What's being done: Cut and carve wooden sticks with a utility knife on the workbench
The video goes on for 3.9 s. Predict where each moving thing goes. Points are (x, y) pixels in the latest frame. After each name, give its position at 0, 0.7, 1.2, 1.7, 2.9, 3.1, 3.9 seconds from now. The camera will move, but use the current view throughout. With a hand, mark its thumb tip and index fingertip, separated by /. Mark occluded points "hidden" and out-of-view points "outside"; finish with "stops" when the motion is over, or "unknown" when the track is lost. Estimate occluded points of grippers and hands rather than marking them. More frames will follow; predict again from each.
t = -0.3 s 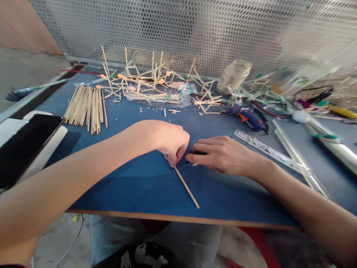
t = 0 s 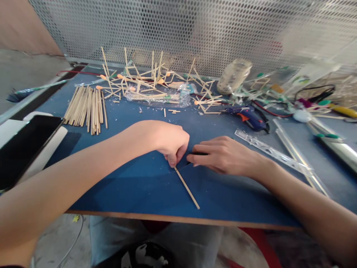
green utility knife: (196, 155) (193, 154) (192, 157) (191, 155) (192, 154) (190, 156) (188, 158)

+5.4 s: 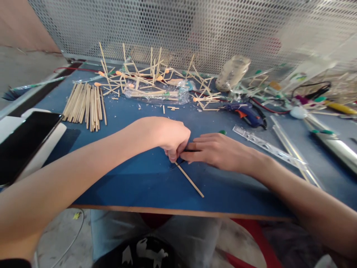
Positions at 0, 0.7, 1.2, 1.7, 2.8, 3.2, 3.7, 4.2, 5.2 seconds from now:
thin wooden stick: (186, 174) (185, 174) (186, 174) (185, 175) (186, 159) (177, 148) (166, 134) (164, 135) (168, 135)
green utility knife: (188, 151) (188, 151) (188, 151) (187, 154) (205, 170) (183, 157) (176, 150) (201, 129) (198, 128)
left hand: (175, 159)/(174, 158) (174, 161)/(174, 158) (174, 160)/(174, 158) (174, 159)/(174, 159) (186, 149)/(179, 150) (177, 138)/(172, 143) (165, 63)/(165, 93) (172, 45)/(157, 88) (182, 50)/(172, 89)
right hand: (193, 159)/(181, 158) (195, 156)/(181, 157) (194, 158)/(180, 160) (193, 160)/(180, 160) (198, 175)/(196, 167) (181, 160)/(184, 158) (169, 156)/(173, 155) (194, 139)/(183, 132) (190, 137)/(189, 127)

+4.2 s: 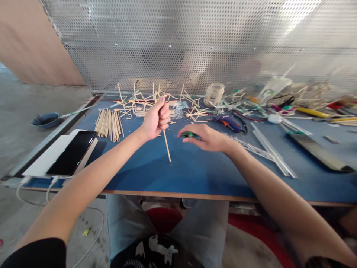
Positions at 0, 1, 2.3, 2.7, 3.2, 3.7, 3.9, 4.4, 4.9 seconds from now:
green utility knife: (189, 135) (190, 135) (185, 137) (186, 136) (185, 138) (186, 136) (180, 138) (181, 142) (179, 145)
left hand: (166, 93)/(160, 113) (172, 94)/(169, 113) (172, 96)/(167, 112) (178, 96)/(172, 113) (176, 97)/(174, 110) (173, 98)/(171, 110) (170, 98)/(166, 111) (165, 99)/(165, 111) (164, 96)/(168, 108)
right hand: (184, 140)/(178, 137) (184, 141)/(184, 135) (180, 141)/(181, 135) (182, 142)/(182, 135) (180, 142)/(181, 135) (179, 143)/(181, 137) (178, 140)/(182, 136) (178, 144)/(182, 140) (170, 150)/(180, 153)

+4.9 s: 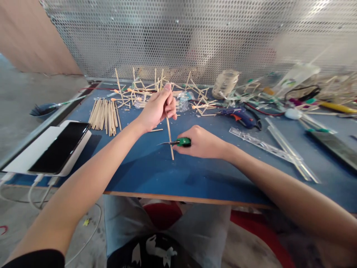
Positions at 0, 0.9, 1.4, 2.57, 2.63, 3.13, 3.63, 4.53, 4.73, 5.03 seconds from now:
thin wooden stick: (169, 132) (185, 146) (184, 144) (185, 147) (185, 147) (180, 148) (179, 162) (183, 165) stops
green utility knife: (184, 141) (206, 136) (208, 124) (200, 139) (200, 139) (205, 126) (198, 133) (188, 143) stops
left hand: (168, 80)/(172, 96) (178, 138)/(171, 135) (179, 139)/(171, 135) (174, 139)/(170, 144) (174, 139)/(170, 145) (168, 141)/(167, 148) (168, 152)/(166, 157) (172, 155)/(169, 158) stops
right hand: (173, 147)/(184, 151) (193, 148)/(197, 143) (207, 133)/(202, 135) (199, 145)/(200, 144) (198, 145)/(199, 145) (205, 131)/(196, 127) unknown

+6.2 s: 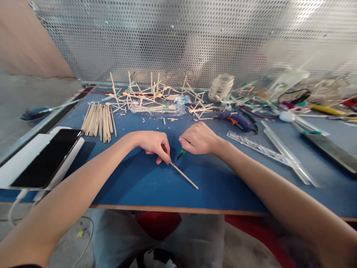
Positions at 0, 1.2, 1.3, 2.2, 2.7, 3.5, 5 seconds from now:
green utility knife: (182, 152) (183, 149) (182, 151) (183, 148) (181, 152) (181, 153) (187, 142)

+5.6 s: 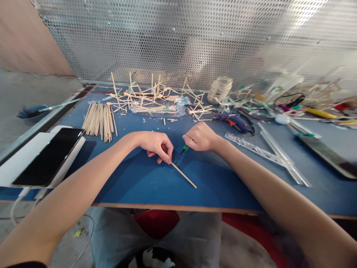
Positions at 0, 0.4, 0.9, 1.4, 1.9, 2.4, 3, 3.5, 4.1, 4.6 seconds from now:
green utility knife: (185, 148) (185, 148) (185, 148) (185, 148) (182, 152) (179, 152) (177, 156) (179, 155) (183, 149) (184, 149)
right hand: (183, 137)/(191, 144) (183, 138)/(191, 145) (183, 137)/(192, 145) (183, 137)/(192, 145) (181, 140)/(188, 146) (177, 141)/(185, 147) (176, 141)/(184, 146) (176, 142)/(184, 147) (181, 137)/(188, 143) (180, 137)/(188, 144)

